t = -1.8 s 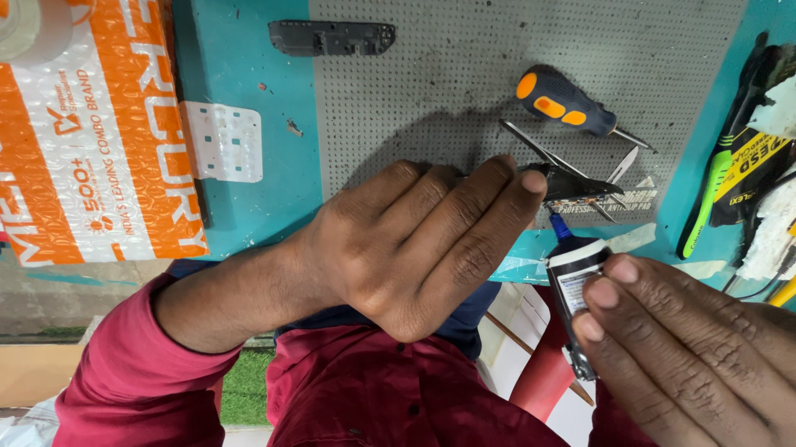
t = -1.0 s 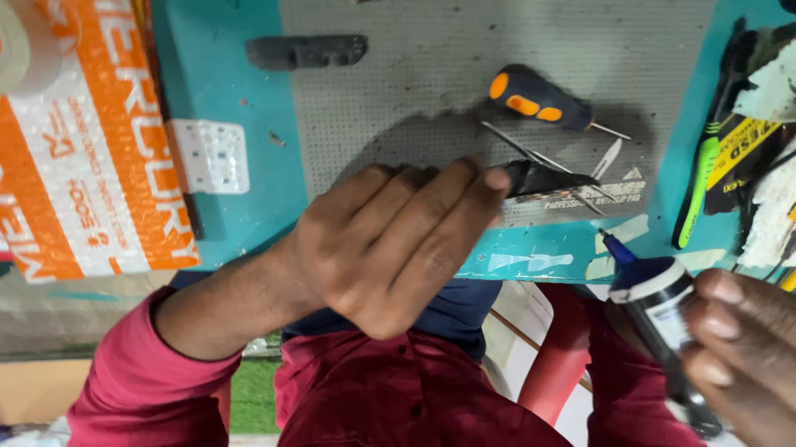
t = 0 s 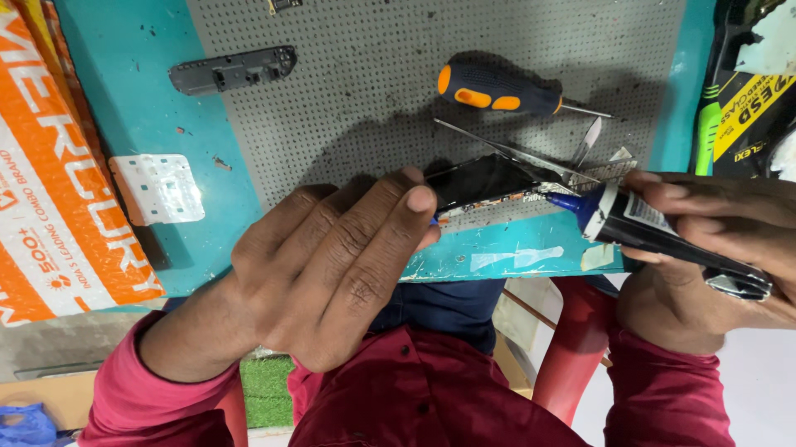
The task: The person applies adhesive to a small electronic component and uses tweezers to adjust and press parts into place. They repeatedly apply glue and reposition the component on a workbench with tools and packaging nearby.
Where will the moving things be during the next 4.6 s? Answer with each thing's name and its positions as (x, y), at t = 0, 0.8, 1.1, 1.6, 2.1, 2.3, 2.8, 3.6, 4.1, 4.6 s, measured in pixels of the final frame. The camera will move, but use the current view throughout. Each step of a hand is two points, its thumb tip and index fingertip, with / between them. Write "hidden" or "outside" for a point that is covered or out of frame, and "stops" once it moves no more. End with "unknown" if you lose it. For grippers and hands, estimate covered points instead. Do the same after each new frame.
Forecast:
black glue tube with blue nozzle: (653, 230) (653, 227) (658, 206) (656, 193) (638, 234) (645, 237) (641, 235) (640, 235) (637, 228) (641, 224)
right hand: (637, 234)/(644, 198) (659, 239)/(674, 202) (656, 219)/(692, 189) (643, 212)/(668, 189) (674, 254)/(661, 222) (680, 236)/(681, 210) (685, 244)/(656, 212) (689, 271)/(682, 240) (662, 238)/(672, 214) (657, 227)/(664, 191)

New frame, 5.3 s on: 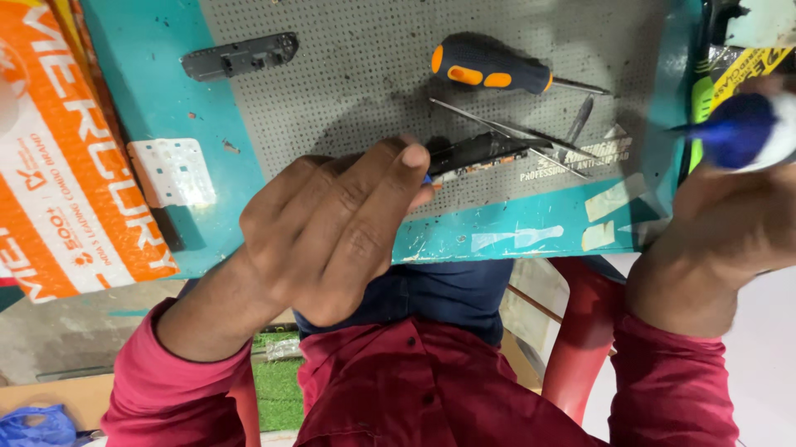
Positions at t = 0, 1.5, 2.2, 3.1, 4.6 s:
black glue tube with blue nozzle: (765, 129) (600, 142) (601, 146) (583, 171) (550, 190)
black smartphone: (448, 156) (449, 186) (451, 186) (452, 187) (463, 173)
left hand: (421, 173)/(405, 147) (423, 200)/(419, 180) (425, 201)/(422, 179) (420, 203)/(421, 183) (432, 213)/(426, 195)
right hand: (786, 142)/(764, 111) (578, 152)/(631, 116) (579, 155)/(631, 117) (567, 189)/(617, 138) (528, 191)/(591, 166)

